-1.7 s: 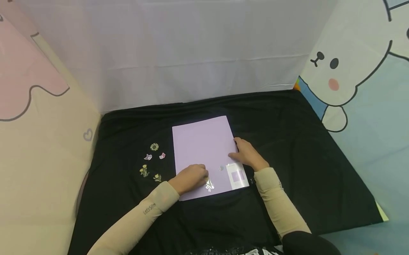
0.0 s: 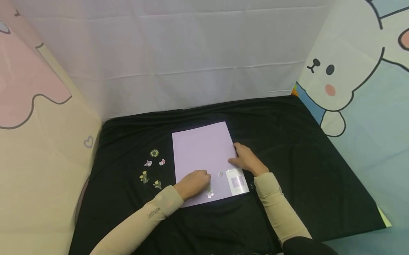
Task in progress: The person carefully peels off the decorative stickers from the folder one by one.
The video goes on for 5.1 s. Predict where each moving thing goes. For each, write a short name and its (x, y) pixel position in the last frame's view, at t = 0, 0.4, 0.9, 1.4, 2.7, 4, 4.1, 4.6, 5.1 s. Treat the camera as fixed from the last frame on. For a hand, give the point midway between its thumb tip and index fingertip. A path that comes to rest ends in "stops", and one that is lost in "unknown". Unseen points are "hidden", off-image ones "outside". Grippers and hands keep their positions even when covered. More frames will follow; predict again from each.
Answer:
flower bouquet sticker: (210, 193) (210, 193) (208, 190) (184, 185) (153, 178) stops
left hand: (205, 182) (205, 182) (201, 185) (177, 186) (137, 174) (206, 167) (211, 169) (218, 170) (220, 171)

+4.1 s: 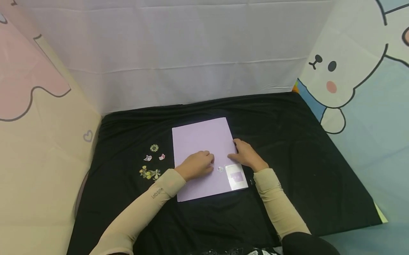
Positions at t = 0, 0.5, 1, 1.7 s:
left hand: (211, 165) (218, 166) (220, 167) (213, 163)

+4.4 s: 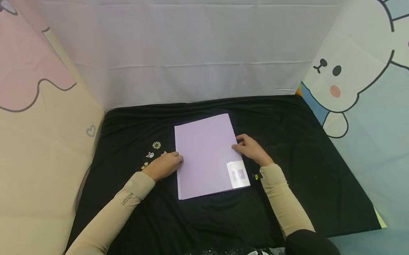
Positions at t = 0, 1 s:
lavender folder: (208, 156) (219, 141)
left hand: (180, 163) (185, 148)
right hand: (235, 143) (235, 118)

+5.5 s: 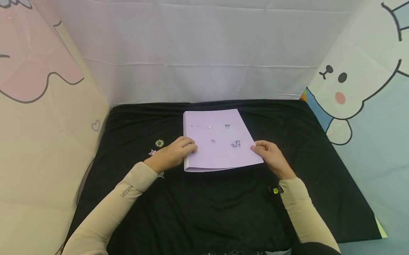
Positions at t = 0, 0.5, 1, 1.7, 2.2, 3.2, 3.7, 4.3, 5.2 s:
lavender folder: (217, 139) (215, 145) (215, 148) stops
small white cartoon sticker: (210, 127) (210, 127) (210, 127) (210, 127) (210, 127) (210, 127) hidden hidden (196, 126)
left hand: (191, 150) (193, 158) (191, 159) (192, 162) stops
right hand: (251, 147) (247, 159) (249, 160) (231, 141) (214, 136) (209, 135) stops

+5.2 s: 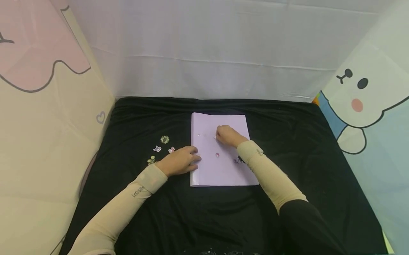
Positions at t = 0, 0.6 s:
right hand: (217, 135) (225, 133)

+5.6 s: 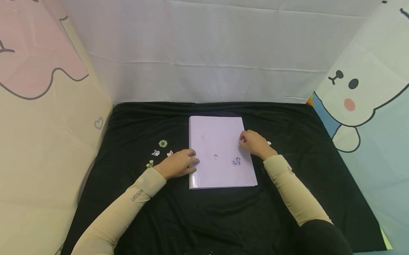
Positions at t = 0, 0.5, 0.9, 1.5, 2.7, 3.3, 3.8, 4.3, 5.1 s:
small pink and white cartoon sticker: (216, 157) (216, 157) (216, 156) (216, 156) (258, 149) stops
right hand: (241, 141) (216, 153) (215, 157) (215, 157) (263, 148) (262, 148) (249, 153) (238, 158) (238, 159)

